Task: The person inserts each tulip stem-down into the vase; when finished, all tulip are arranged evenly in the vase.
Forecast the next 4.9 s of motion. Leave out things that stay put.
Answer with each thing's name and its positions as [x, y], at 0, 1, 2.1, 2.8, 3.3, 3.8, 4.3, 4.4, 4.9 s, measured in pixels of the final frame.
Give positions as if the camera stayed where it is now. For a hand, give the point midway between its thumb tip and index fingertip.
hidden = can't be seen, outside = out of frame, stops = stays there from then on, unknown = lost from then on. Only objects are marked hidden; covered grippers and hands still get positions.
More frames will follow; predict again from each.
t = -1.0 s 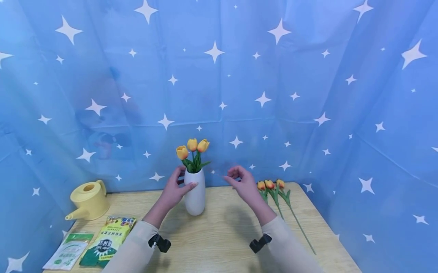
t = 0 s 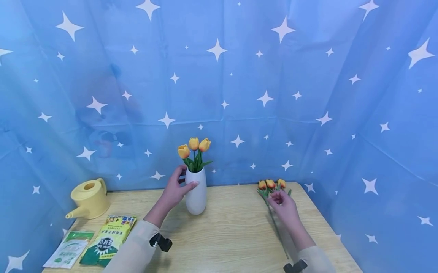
yellow-orange tulip: [267, 200] [266, 201] [261, 202] [262, 196] [266, 190] [274, 189] [273, 186] [273, 184] [274, 169]
right hand: [275, 198] [275, 209] [273, 210] [270, 202] [272, 194] [274, 191] [272, 184] [272, 182] [274, 169]

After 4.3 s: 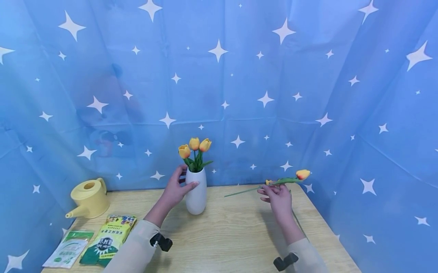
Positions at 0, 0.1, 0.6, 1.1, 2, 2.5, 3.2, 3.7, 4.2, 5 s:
yellow-orange tulip: [277, 184] [278, 182] [281, 167] [275, 155] [249, 141] [230, 141] [217, 143] [212, 151] [205, 154] [200, 162]
right hand: [272, 185] [272, 183] [274, 170] [267, 158] [243, 146] [227, 150] [217, 153] [211, 161] [207, 164] [207, 167]

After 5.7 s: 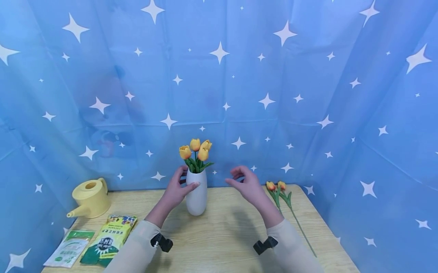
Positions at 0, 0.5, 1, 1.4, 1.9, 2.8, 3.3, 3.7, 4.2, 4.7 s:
yellow-orange tulip: [277, 202] [277, 202] [277, 202] [277, 202] [277, 200] [272, 201] [271, 200] [270, 192] [274, 185] [277, 185]
right hand: [233, 177] [263, 188] [283, 202] [285, 209] [286, 212] [283, 215] [282, 212] [279, 206] [273, 196] [268, 191]

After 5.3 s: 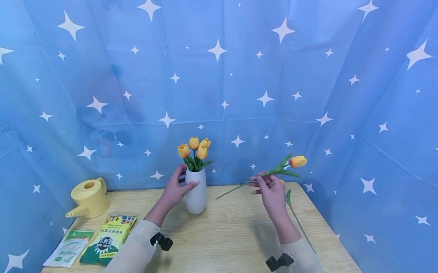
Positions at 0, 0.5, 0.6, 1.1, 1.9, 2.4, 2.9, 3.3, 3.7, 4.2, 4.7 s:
yellow-orange tulip: [270, 174] [269, 155] [266, 154] [250, 148] [225, 143] [211, 157] [208, 158] [200, 162] stops
right hand: [263, 176] [255, 158] [252, 156] [238, 152] [219, 152] [208, 165] [205, 166] [206, 167] [214, 172] [243, 180] [267, 186]

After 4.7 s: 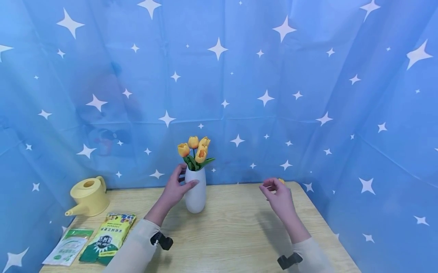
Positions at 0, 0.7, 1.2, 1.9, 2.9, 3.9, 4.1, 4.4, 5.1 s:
yellow-orange tulip: [282, 183] [282, 183] [289, 203] [289, 203] [286, 191] [275, 177] [277, 169] [274, 157] [255, 143]
right hand: [267, 185] [292, 195] [298, 205] [296, 206] [290, 195] [274, 177] [272, 170] [267, 158] [248, 146]

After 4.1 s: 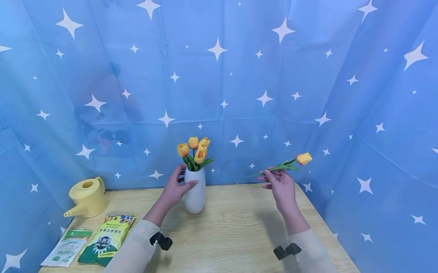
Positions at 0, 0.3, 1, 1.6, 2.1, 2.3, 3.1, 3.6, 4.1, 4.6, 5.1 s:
yellow-orange tulip: [276, 168] [272, 156] [253, 142] [234, 134] [229, 133] [228, 132] [221, 135] [212, 143] [213, 151] [216, 151] [212, 153]
right hand: [271, 170] [266, 158] [248, 146] [232, 139] [228, 138] [227, 138] [222, 141] [214, 150] [212, 158] [219, 152] [218, 152]

